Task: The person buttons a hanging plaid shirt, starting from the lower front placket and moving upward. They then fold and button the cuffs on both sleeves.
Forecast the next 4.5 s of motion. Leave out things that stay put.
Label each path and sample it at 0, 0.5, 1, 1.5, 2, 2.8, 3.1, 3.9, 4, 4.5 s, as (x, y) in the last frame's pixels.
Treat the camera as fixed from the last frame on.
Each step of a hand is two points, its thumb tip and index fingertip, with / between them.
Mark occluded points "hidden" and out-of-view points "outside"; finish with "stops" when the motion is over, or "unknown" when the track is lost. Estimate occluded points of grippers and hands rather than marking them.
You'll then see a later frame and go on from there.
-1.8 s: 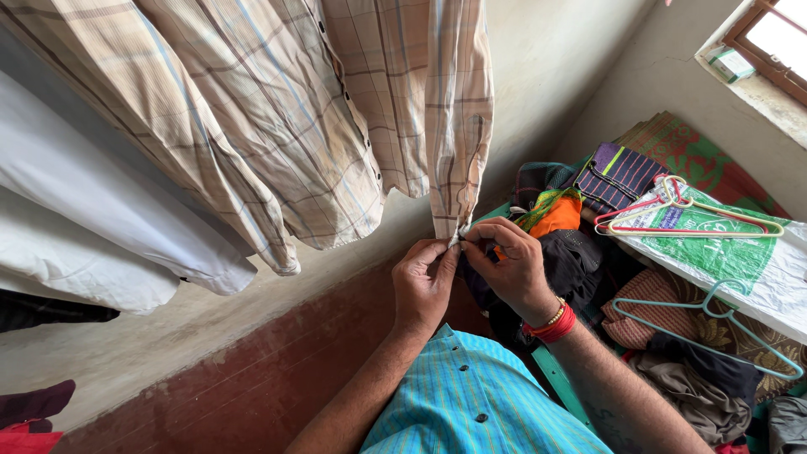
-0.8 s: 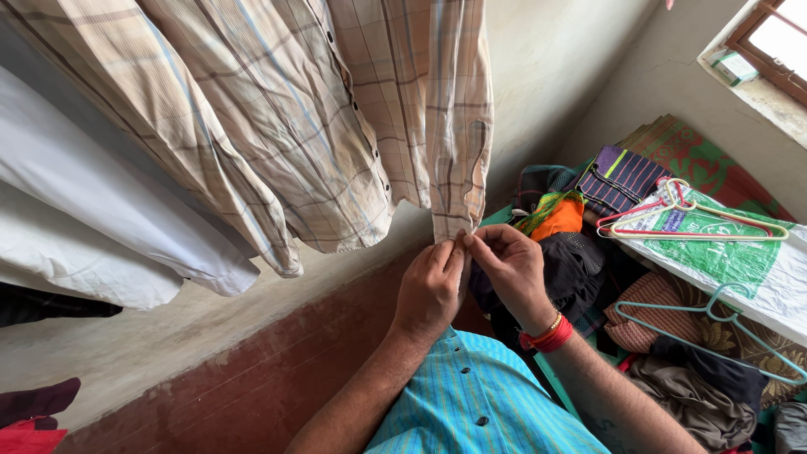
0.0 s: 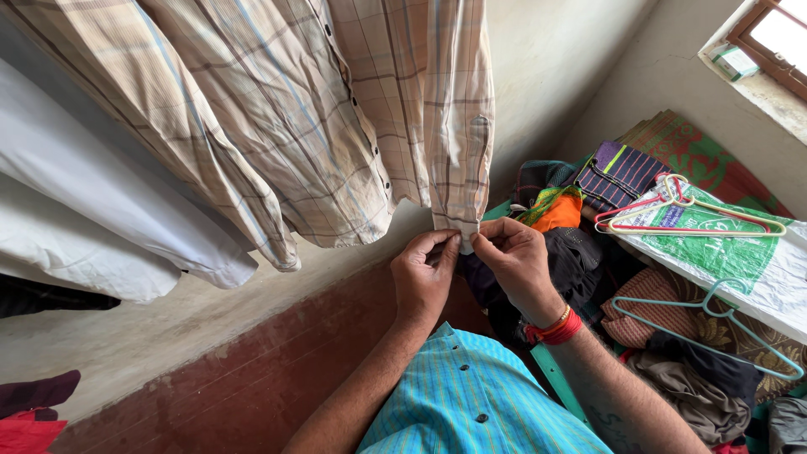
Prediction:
left hand: (458, 239)/(457, 234) (459, 241)/(459, 235) (474, 252)/(465, 229) (456, 237)/(447, 226) (427, 230)/(427, 230) (435, 234)/(438, 227) (438, 236)/(440, 229) (434, 231)/(430, 225) (431, 230)/(427, 225) (432, 233)/(435, 231)
right hand: (474, 236)/(475, 238) (477, 236)/(477, 240) (492, 223)/(476, 226) (493, 225)/(459, 230) (488, 206)/(485, 201) (454, 231)/(446, 218) (454, 240)/(450, 230) (444, 226)/(450, 222) stops

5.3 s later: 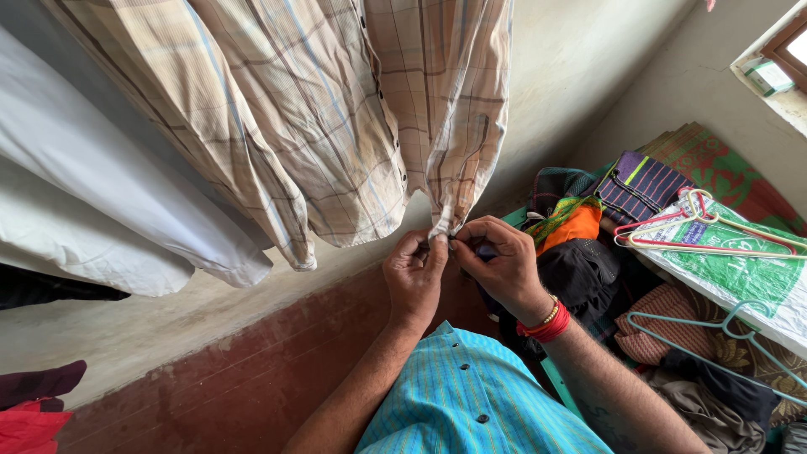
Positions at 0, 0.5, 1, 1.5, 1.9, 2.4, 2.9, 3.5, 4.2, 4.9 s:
left hand: (443, 240)/(445, 234) (438, 236)/(439, 225) (447, 239)/(445, 232) (449, 240)/(451, 236) (453, 240)/(451, 235) (452, 244)/(449, 234) (459, 249)/(451, 229) (465, 250)/(459, 223) (435, 231)/(448, 232) (458, 237)/(461, 233)
right hand: (454, 246)/(459, 239) (454, 247)/(457, 240) (458, 240)/(460, 235) (460, 241)/(464, 232) (462, 240)/(466, 231) (461, 240)/(465, 229) (463, 240)/(462, 229) (473, 229)/(472, 228) stops

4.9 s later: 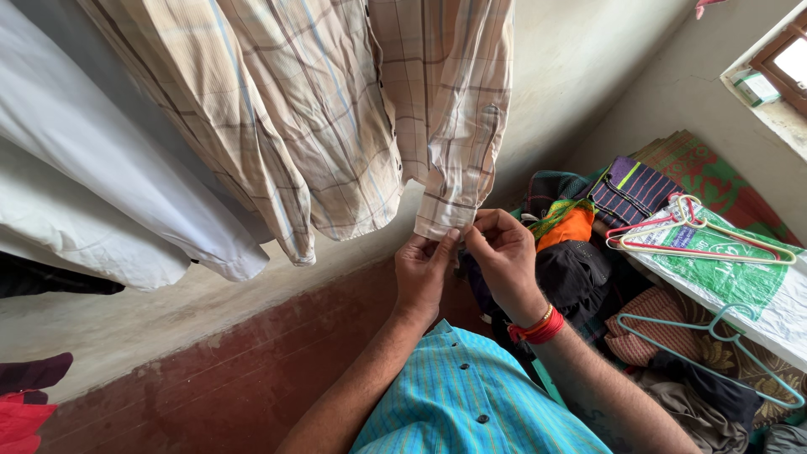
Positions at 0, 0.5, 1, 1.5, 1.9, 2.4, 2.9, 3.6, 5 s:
left hand: (455, 233)/(459, 231) (446, 232)/(457, 235) (436, 227)/(430, 231) (480, 234)/(473, 219) (494, 221)/(491, 210) (490, 219)/(488, 213) (491, 218)/(483, 209) (477, 218)/(469, 203) (465, 217)/(464, 215)
right hand: (468, 228)/(469, 230) (463, 234)/(455, 223) (474, 226)/(467, 222) (491, 224)/(483, 226) (502, 225)/(493, 220) (511, 216)/(497, 219) (502, 214)/(490, 213) (497, 217)/(482, 213) (476, 220)/(474, 213)

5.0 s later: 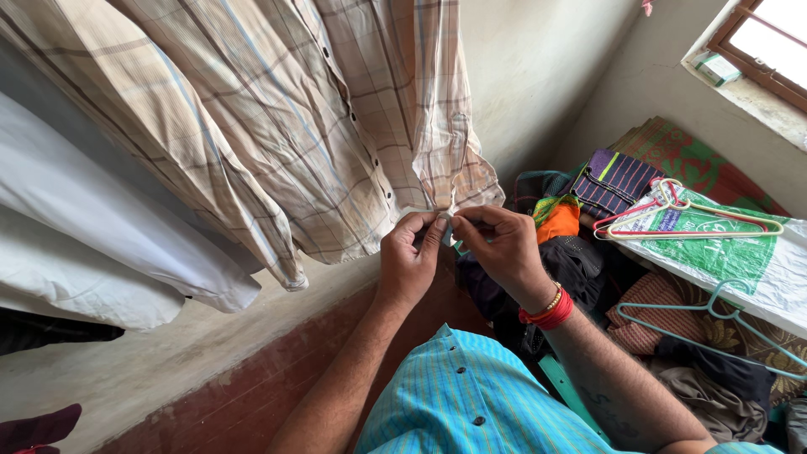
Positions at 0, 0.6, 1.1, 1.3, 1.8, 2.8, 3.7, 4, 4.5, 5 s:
left hand: (444, 220)/(444, 219) (448, 223)/(451, 219) (440, 229)/(448, 234) (434, 227)/(449, 234) (440, 231)/(445, 230) (456, 233)/(454, 230) (448, 233)/(445, 230) (433, 228)/(430, 223) (437, 236)/(431, 228) (429, 234)/(427, 227)
right hand: (455, 222)/(454, 216) (459, 222)/(460, 222) (452, 226)/(450, 230) (450, 224)/(447, 231) (453, 226)/(449, 227) (453, 225)/(454, 216) (455, 211)/(458, 208) (443, 224)/(447, 219) (447, 249)/(450, 250) (446, 235)/(440, 224)

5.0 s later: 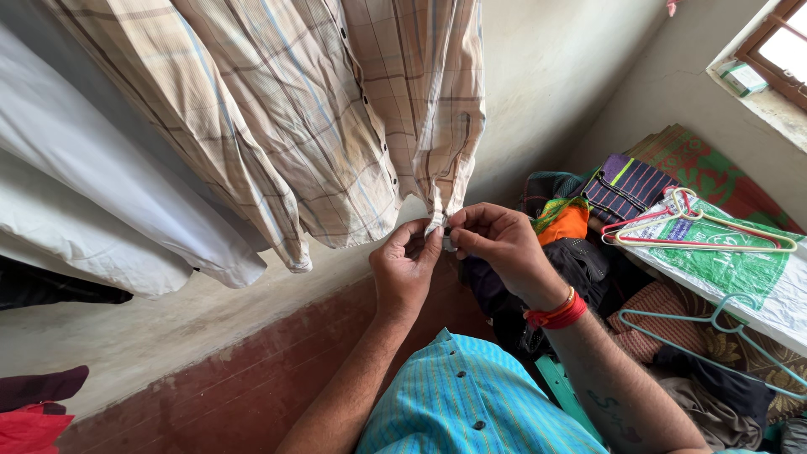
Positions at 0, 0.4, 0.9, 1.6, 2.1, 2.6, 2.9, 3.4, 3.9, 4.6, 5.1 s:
left hand: (439, 230)/(438, 223) (442, 234)/(438, 229) (446, 238)/(443, 232) (441, 232)/(433, 226) (440, 232)/(436, 224) (439, 224)/(432, 221) (435, 227)/(433, 223) (440, 231)/(438, 220) (436, 210)/(436, 195) (439, 205)/(439, 189) (440, 214)/(439, 199)
right hand: (456, 233)/(451, 221) (456, 231)/(469, 223) (456, 227)/(474, 232) (449, 231)/(468, 235) (446, 232)/(462, 231) (445, 229)/(452, 205) (447, 232)/(446, 199) (449, 230)/(431, 204) (446, 208)/(445, 195) (449, 204)/(446, 191) (453, 208)/(448, 197)

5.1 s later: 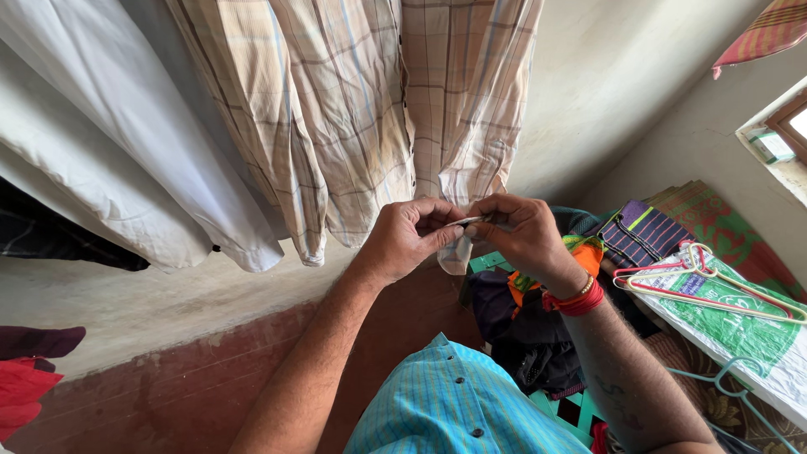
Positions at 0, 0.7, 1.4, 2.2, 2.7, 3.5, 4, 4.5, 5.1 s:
beige plaid shirt: (398, 103) (409, 109) (408, 120) (403, 150) (400, 151) (402, 146) (402, 141) (408, 131) (412, 123)
left hand: (460, 233)/(461, 219) (461, 232)/(461, 219) (454, 216)/(452, 206) stops

